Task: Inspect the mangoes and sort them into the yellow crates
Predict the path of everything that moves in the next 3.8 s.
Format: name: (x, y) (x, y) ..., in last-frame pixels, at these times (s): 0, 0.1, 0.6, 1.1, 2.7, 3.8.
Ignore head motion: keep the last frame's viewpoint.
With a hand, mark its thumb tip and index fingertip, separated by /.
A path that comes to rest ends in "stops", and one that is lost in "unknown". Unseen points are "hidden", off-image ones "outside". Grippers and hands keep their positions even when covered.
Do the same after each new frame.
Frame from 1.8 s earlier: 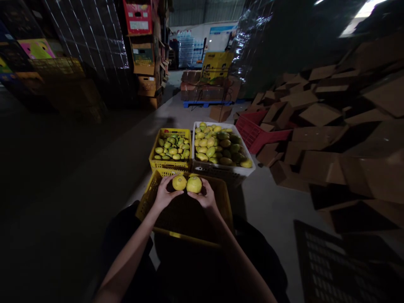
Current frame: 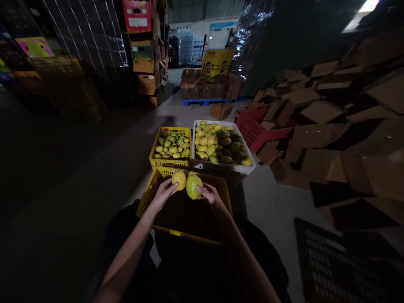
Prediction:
smaller yellow mango: (179, 180) (179, 180) (181, 180) (180, 184) (181, 187) (183, 188)
larger yellow-green mango: (194, 186) (194, 186) (196, 185) (195, 189) (195, 193) (198, 195)
left hand: (178, 183)/(180, 178) (178, 183)/(179, 178) (176, 181)/(178, 178) (183, 185)/(183, 186) (188, 196)/(185, 179) (190, 199)/(187, 180)
right hand: (196, 187)/(192, 182) (197, 186)/(193, 181) (202, 181)/(194, 179) (194, 187)/(190, 181) (198, 184)/(194, 184) (199, 183)/(193, 185)

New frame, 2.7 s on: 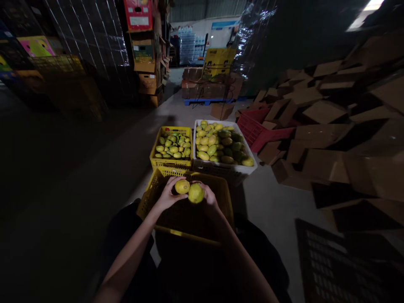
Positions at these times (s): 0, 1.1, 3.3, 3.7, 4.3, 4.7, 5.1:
left hand: (189, 196)/(186, 179) (190, 198)/(188, 180) (190, 198)/(187, 180) (180, 180)/(185, 188) (177, 178)/(185, 193) (180, 179)/(184, 188) (178, 178)/(184, 185)
right hand: (199, 184)/(195, 184) (200, 182)/(194, 185) (198, 180)/(191, 183) (198, 182)/(189, 183) (195, 184)/(192, 188) (192, 185)/(192, 184) (190, 186)/(192, 185)

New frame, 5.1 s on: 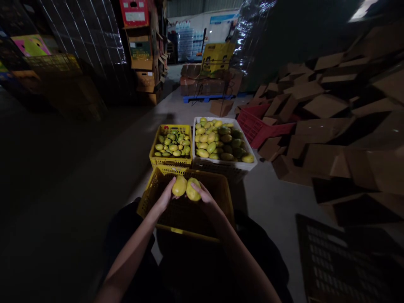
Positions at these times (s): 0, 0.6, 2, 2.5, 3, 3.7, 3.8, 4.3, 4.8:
smaller yellow mango: (179, 186) (178, 188) (182, 180) (172, 187) (173, 194) (177, 182) stops
larger yellow-green mango: (193, 189) (193, 191) (200, 186) (200, 190) (199, 195) (192, 186) (192, 187) (190, 187) (188, 189)
left hand: (177, 176)/(184, 183) (175, 173)/(182, 178) (179, 181)/(178, 176) (169, 174)/(177, 178) (173, 177)/(182, 188) (172, 176)/(183, 181) (172, 175)/(183, 182) (175, 175)/(185, 185) (175, 176)/(175, 173)
right hand: (189, 185)/(191, 183) (193, 182)/(189, 184) (194, 188)/(198, 179) unknown

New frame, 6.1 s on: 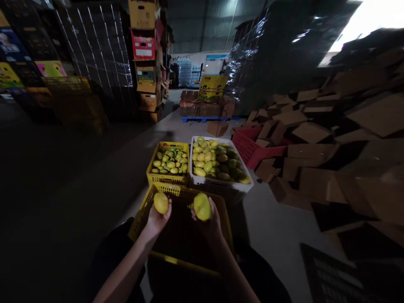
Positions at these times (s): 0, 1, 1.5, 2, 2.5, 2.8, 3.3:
smaller yellow mango: (161, 203) (171, 200) (157, 199) (166, 200) (178, 203) (174, 194) (172, 201)
larger yellow-green mango: (202, 207) (202, 211) (197, 207) (195, 205) (200, 209) (207, 206) (186, 204)
left hand: (161, 199)/(163, 194) (167, 197)/(174, 193) (152, 195)/(164, 199) (162, 193)/(171, 199) (174, 194)/(184, 205) (181, 198)/(174, 192) (179, 209)/(171, 194)
right hand: (194, 212)/(206, 199) (210, 206)/(205, 204) (201, 199)/(194, 199) (188, 207)/(195, 197) (206, 199)/(197, 206) (203, 204)/(211, 201) (181, 208)/(186, 196)

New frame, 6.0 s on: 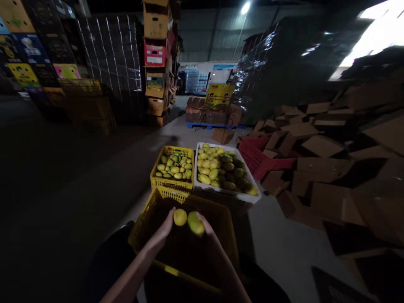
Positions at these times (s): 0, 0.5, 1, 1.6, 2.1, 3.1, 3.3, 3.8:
smaller yellow mango: (180, 217) (191, 220) (174, 218) (176, 208) (186, 211) (181, 206) (189, 213) (178, 217)
larger yellow-green mango: (196, 224) (206, 230) (200, 222) (193, 214) (206, 216) (197, 213) (205, 222) (195, 219)
left hand: (176, 205)/(183, 211) (189, 209)/(194, 213) (172, 205)/(180, 211) (184, 213)/(177, 202) (192, 219)/(185, 201) (178, 206)/(181, 200) (189, 208)/(191, 205) (175, 204)/(185, 219)
right hand: (196, 214)/(191, 216) (208, 216)/(200, 220) unknown

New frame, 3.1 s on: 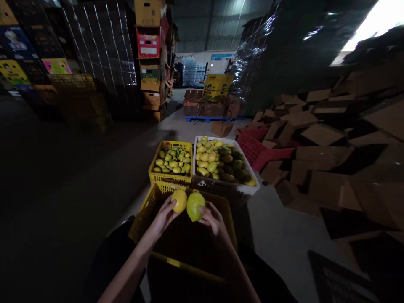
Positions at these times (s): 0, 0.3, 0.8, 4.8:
smaller yellow mango: (179, 200) (188, 206) (177, 210) (204, 213)
larger yellow-green mango: (196, 206) (204, 214) (194, 211) (166, 207)
left hand: (176, 200)/(179, 194) (187, 202)/(190, 199) (173, 198)/(184, 212) (163, 197)/(168, 200)
right hand: (200, 207)/(198, 204) (200, 212)/(199, 208) (194, 199)/(183, 206) (193, 214)/(201, 202)

